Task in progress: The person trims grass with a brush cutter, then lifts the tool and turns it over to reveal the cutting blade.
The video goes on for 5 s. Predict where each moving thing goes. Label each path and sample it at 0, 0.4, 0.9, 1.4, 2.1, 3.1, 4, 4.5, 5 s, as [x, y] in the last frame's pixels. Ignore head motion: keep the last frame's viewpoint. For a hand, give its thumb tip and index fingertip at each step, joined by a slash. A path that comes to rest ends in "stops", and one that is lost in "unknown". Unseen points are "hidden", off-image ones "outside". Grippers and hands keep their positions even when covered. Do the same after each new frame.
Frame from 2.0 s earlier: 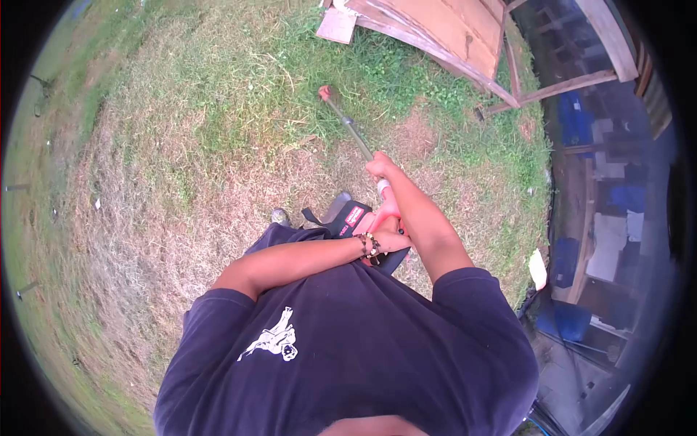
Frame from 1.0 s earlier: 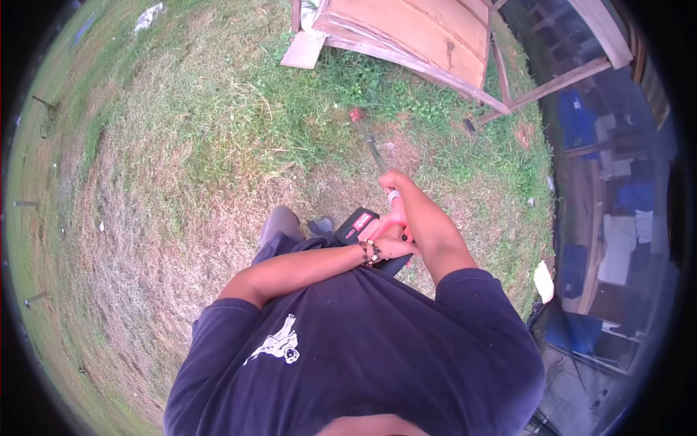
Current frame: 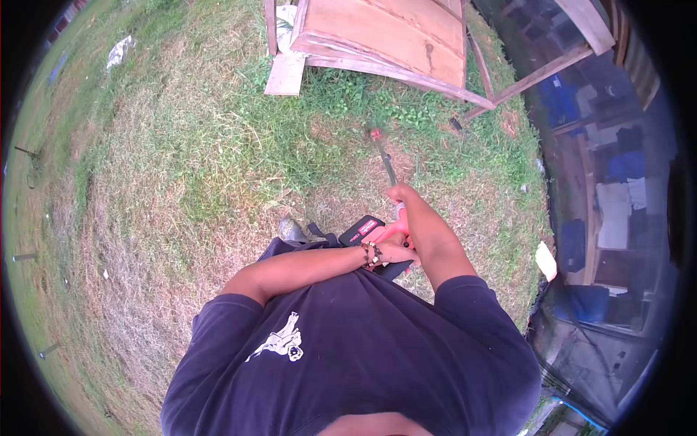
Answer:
red cordless brush cutter: [392, 178] [353, 152] [314, 141] [376, 140] [369, 128] [405, 127] [455, 167] [449, 165] [444, 163]
left hand: [420, 261]/[417, 252] [401, 232]/[399, 222] [382, 205]/[379, 197] [427, 211]/[424, 207] [428, 191]/[423, 188] [453, 202]/[446, 195] [452, 267]/[450, 254] [445, 264]/[439, 250] [447, 260]/[436, 248]
right hand: [393, 198]/[392, 201] [359, 172]/[361, 173] [325, 160]/[329, 162] [381, 163]/[383, 162] [371, 149]/[372, 149] [400, 151]/[402, 152] [444, 187]/[447, 191] [441, 185]/[444, 189] [438, 184]/[440, 186]

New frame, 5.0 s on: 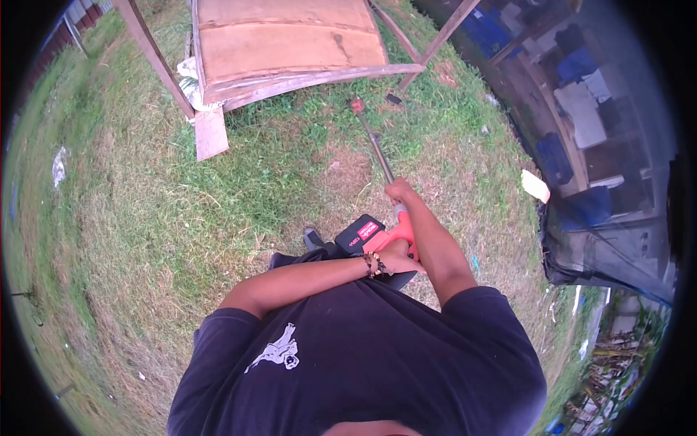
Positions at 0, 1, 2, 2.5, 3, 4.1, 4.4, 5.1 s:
red cordless brush cutter: [387, 170] [371, 176] [385, 166] [379, 165] [383, 165] [358, 171] [372, 188] [299, 203]
left hand: [421, 271]/[407, 261] [415, 260]/[406, 254] [419, 270]/[407, 253] [417, 270]/[401, 254] [418, 275]/[403, 259] [418, 258]/[409, 248] [303, 170]/[302, 180] [270, 176]/[263, 202]
right hand: [390, 189]/[394, 188] [374, 194]/[376, 199] [385, 187]/[390, 190] [382, 184]/[385, 187] [385, 186]/[392, 183] [374, 192]/[374, 188] [442, 245]/[440, 234] [372, 268]/[373, 266]

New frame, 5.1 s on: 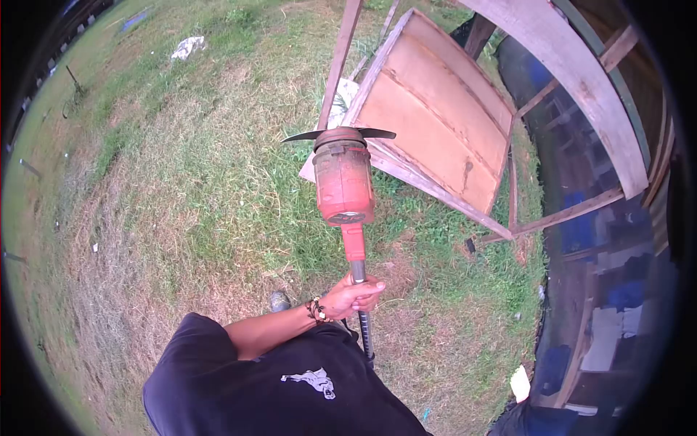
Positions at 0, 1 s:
red cordless brush cutter: [360, 292] [365, 323]
left hand: [380, 282]/[360, 295] [360, 310]/[372, 283]
right hand: [360, 369]/[361, 368] [455, 338]/[424, 261]

